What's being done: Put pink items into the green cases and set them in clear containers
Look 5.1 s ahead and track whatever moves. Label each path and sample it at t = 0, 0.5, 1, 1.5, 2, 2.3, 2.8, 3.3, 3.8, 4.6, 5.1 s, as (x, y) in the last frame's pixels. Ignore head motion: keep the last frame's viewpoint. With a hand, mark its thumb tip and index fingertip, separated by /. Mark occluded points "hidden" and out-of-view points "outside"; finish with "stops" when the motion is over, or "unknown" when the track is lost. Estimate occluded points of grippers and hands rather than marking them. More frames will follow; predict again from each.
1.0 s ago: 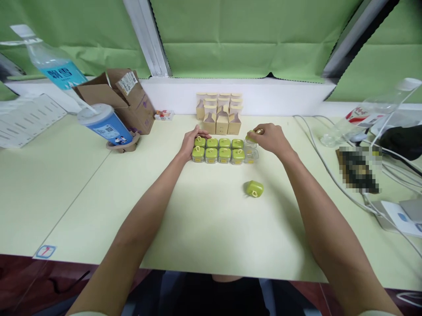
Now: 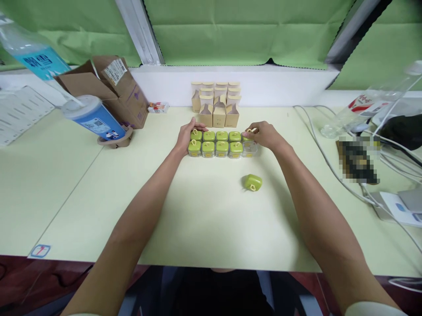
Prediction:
green case with loop: (253, 183) (253, 183) (251, 156) (251, 141) (249, 148) (249, 148) (249, 148) (249, 148) (249, 148) (249, 146) (246, 145)
left hand: (193, 111)/(204, 126) (193, 111)/(205, 127) (194, 112)/(205, 127) (194, 112)/(205, 127) (194, 112)/(205, 128) (194, 113)/(204, 127) (194, 112)/(205, 128) (193, 111)/(205, 128) (192, 112)/(204, 128) (204, 156)/(209, 126) (210, 156)/(214, 134)
right hand: (242, 134)/(245, 135) (245, 138)/(258, 141) (253, 166)/(240, 159) (250, 148)/(246, 139) (256, 120)/(255, 122) (238, 127)/(241, 118) (248, 118)/(241, 124) (258, 113)/(241, 129) (256, 113)/(239, 131) (240, 155)/(239, 126) (235, 158)/(233, 133)

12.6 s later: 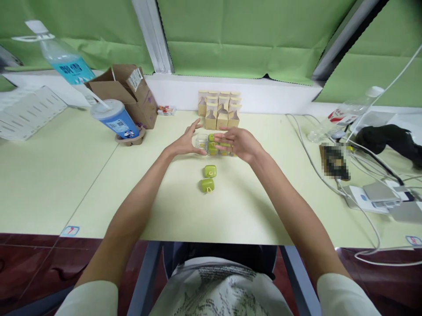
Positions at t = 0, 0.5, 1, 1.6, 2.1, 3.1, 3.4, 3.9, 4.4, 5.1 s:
green case with loop: (212, 138) (216, 138) (221, 138) (223, 170) stops
green case with loop: (212, 147) (214, 150) (223, 150) (224, 183) stops
green case with loop: hidden (223, 148) (223, 148) (223, 148) (225, 149) (239, 182) stops
green case with loop: (236, 138) (236, 138) (236, 138) (236, 138) (236, 138) (236, 138) (239, 138) (244, 139) (249, 139) (248, 170)
green case with loop: (236, 148) (236, 148) (236, 148) (236, 148) (236, 148) (236, 148) (236, 145) (239, 151) (256, 152) (257, 182)
left hand: (208, 157)/(203, 118) (214, 158)/(213, 116) (215, 157)/(217, 119) (220, 159)/(222, 117) (228, 159)/(224, 115) (237, 159)/(235, 116) (240, 159)/(241, 118) (240, 162)/(240, 117) (237, 159)/(241, 119) (251, 158)/(251, 117)
right hand: (222, 136)/(221, 130) (209, 135)/(209, 131) (223, 140)/(222, 136) (236, 143)/(233, 136) (224, 135)/(223, 132) (251, 153)/(245, 148) (243, 134)/(240, 130) (235, 137)/(236, 135) (257, 139)/(254, 138) (259, 133)/(255, 129)

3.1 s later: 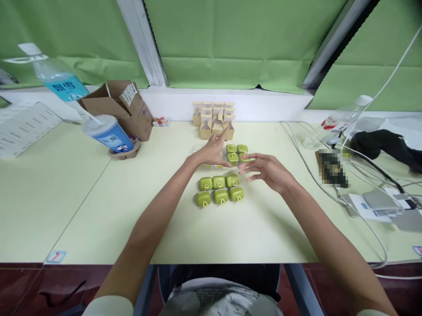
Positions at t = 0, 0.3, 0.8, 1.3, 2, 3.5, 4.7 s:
green case with loop: (243, 149) hidden hidden hidden (245, 148) (263, 177) (263, 177)
green case with loop: (243, 158) (243, 158) (243, 158) (244, 157) (245, 156) (268, 191) (268, 191)
green case with loop: (231, 148) (234, 149) (239, 150) (244, 150) (245, 181) stops
green case with loop: (232, 158) (232, 156) (235, 161) (251, 164) (254, 194) stops
left hand: (233, 170)/(229, 127) (236, 169)/(235, 128) (236, 172)/(234, 127) (234, 170)/(235, 129) (247, 168)/(246, 126) (202, 144)/(195, 135) (210, 167)/(199, 139)
right hand: (246, 165)/(240, 159) (238, 145)/(235, 140) (230, 148)/(231, 146) (252, 150)/(249, 149) (254, 143)/(250, 139) (271, 162)/(266, 157) (232, 167)/(239, 148)

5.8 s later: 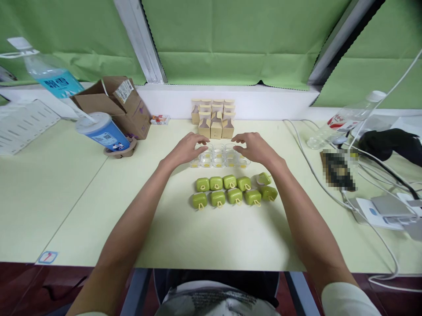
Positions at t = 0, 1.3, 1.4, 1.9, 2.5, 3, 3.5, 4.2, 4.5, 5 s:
left hand: (209, 149)/(209, 145) (202, 149)/(209, 144) (197, 149)/(202, 144) (196, 153)/(202, 149) (195, 152)/(202, 149) (196, 152)/(203, 151) (195, 152)/(202, 148) (196, 153)/(203, 148) (197, 152)/(202, 145) (218, 218)/(214, 181)
right hand: (236, 147)/(231, 142) (242, 147)/(231, 142) (249, 146)/(240, 144) (245, 153)/(241, 155) (237, 151)/(230, 151) (233, 153)/(228, 153) (249, 149)/(241, 147) (243, 155)/(239, 155) (245, 152)/(242, 147) (245, 209)/(247, 176)

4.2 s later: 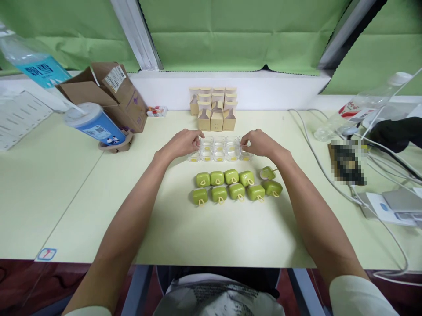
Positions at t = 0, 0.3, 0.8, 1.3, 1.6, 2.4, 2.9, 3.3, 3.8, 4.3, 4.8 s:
green case with loop: (267, 174) (267, 174) (264, 173) (252, 174) stops
green case with loop: (272, 188) (272, 188) (267, 190) hidden hidden hidden (250, 190) stops
green case with loop: (203, 179) (203, 179) (203, 176) (199, 174) (199, 174) (192, 178) (193, 165) (224, 129) (205, 151) (191, 166) (190, 168)
green case with loop: (200, 196) (200, 196) (203, 192) (199, 190) (197, 191) (187, 198) stops
green case with loop: (217, 178) (217, 178) (217, 178) (213, 175) (210, 175) stops
green case with loop: (219, 194) (219, 194) (219, 194) (211, 187) (209, 188) (203, 194) stops
green case with loop: (231, 176) (231, 176) (231, 176) (226, 174) (223, 173) (222, 165) stops
green case with loop: (237, 191) (237, 191) (237, 191) (226, 188) (223, 190) (220, 192) stops
green case with loop: (247, 178) (247, 178) (246, 175) (239, 174) (236, 173) (234, 176) stops
green case with loop: (256, 192) (256, 192) (254, 189) (240, 189) (238, 190) stops
small pale pink item: hidden hidden hidden hidden hidden hidden hidden (234, 134) (232, 141) (265, 136) (258, 140)
left hand: (196, 147)/(203, 141) (196, 146)/(201, 138) (219, 215)/(214, 176) (211, 197)/(211, 175) (208, 195)/(211, 177) (190, 182)/(197, 174) (201, 174)/(200, 159) (237, 127)/(233, 119) (235, 135)/(238, 136) (200, 172)/(201, 157) (193, 172)/(190, 169)
right hand: (245, 148)/(241, 149) (248, 145)/(244, 140) (248, 205)/(250, 171) (231, 197)/(238, 169) (228, 197)/(235, 169) (228, 201)/(235, 169) (244, 171)/(234, 164) (228, 143)/(224, 117) (230, 147)/(223, 130) (261, 136)/(261, 132) (259, 141)/(255, 136)

